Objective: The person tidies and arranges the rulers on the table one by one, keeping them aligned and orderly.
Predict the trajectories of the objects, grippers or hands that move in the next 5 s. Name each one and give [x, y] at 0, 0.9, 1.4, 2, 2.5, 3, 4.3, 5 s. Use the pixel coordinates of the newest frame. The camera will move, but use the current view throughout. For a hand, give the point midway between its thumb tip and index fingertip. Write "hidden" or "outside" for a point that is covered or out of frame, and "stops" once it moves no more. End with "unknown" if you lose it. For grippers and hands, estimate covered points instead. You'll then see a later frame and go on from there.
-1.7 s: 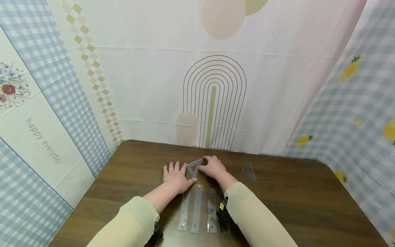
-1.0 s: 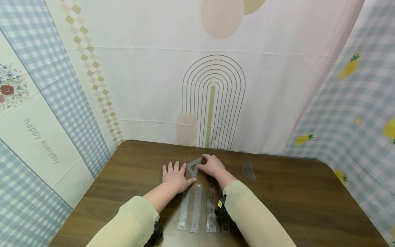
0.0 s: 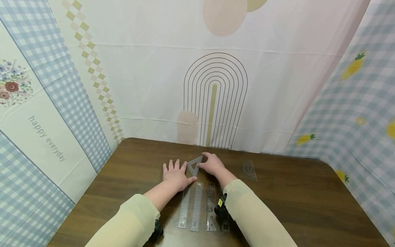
clear triangular set square: [194, 165] [194, 165] [194, 164] [199, 163] [207, 167] [215, 173] [238, 198] [242, 201]
right hand: [201, 158] [201, 156] [202, 155] [207, 154] [216, 158] [224, 165] [249, 191] [253, 194]

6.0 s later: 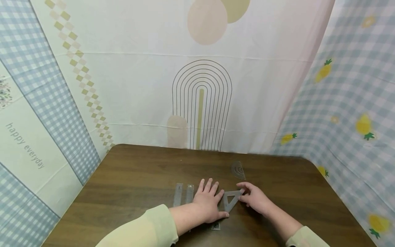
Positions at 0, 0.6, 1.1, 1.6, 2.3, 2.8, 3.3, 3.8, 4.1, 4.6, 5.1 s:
clear triangular set square: [231, 199] [232, 201] [236, 208] [239, 215] [239, 218] [240, 221] stops
right hand: [238, 192] [237, 197] [241, 207] [244, 216] [245, 220] [245, 223] [245, 224] [245, 224] [246, 224] [246, 223] [246, 215]

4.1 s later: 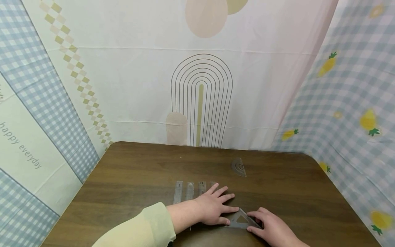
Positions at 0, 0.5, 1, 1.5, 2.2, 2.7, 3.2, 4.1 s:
left hand: [237, 216] [238, 215] [237, 207] [238, 198] [239, 185] [236, 176] unknown
right hand: [247, 223] [247, 222] [247, 213] [249, 203] [251, 187] [249, 176] [246, 165] [243, 158]

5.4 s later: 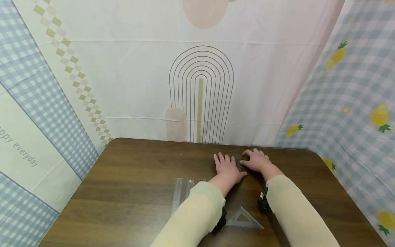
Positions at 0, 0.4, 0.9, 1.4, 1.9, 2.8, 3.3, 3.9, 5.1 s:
clear semicircular protractor: [240, 165] [240, 165] [240, 164] [239, 163] [239, 163] [243, 167] [247, 172] [253, 180] [276, 209]
right hand: [243, 158] [244, 159] [246, 156] [245, 155] [242, 154] [248, 157] [253, 162] [260, 171] [285, 201]

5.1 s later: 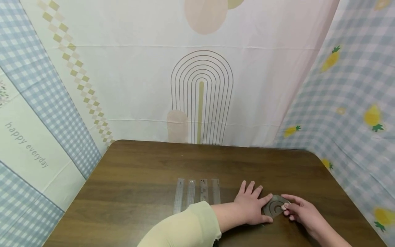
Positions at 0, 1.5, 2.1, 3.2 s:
clear semicircular protractor: [275, 207] [279, 211] [281, 213] [281, 217]
right hand: [284, 199] [282, 208] [284, 211] [285, 217]

